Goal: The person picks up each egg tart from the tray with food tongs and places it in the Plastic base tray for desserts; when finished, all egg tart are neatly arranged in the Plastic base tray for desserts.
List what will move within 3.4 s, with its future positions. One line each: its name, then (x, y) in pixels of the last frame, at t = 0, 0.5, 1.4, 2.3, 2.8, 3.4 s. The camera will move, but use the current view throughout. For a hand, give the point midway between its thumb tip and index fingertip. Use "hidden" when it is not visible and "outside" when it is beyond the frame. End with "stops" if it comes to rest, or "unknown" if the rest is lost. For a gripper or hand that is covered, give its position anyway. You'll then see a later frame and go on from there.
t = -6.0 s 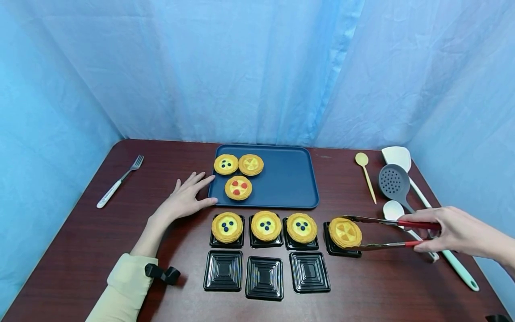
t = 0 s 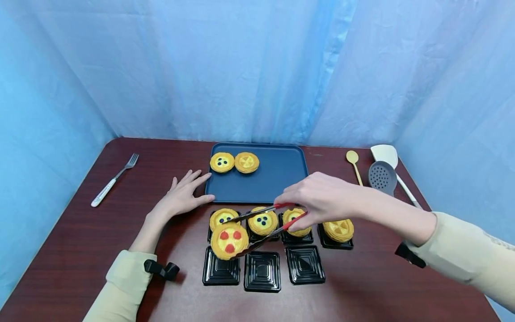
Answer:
red-handled metal tongs: (266, 225) (256, 239) (256, 242) (255, 241) (255, 241) hidden
strawberry egg tart: (229, 241) (221, 259) stops
right hand: (286, 219) (270, 232) stops

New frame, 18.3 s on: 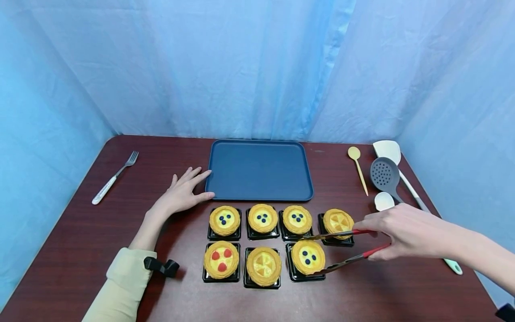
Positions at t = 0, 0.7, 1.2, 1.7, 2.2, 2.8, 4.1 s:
red-handled metal tongs: (348, 249) (347, 249) (346, 248) (346, 249) (346, 249) (348, 241) (331, 162)
right hand: (363, 245) (361, 246) (360, 247) (360, 246) (360, 246) (361, 237) (342, 172)

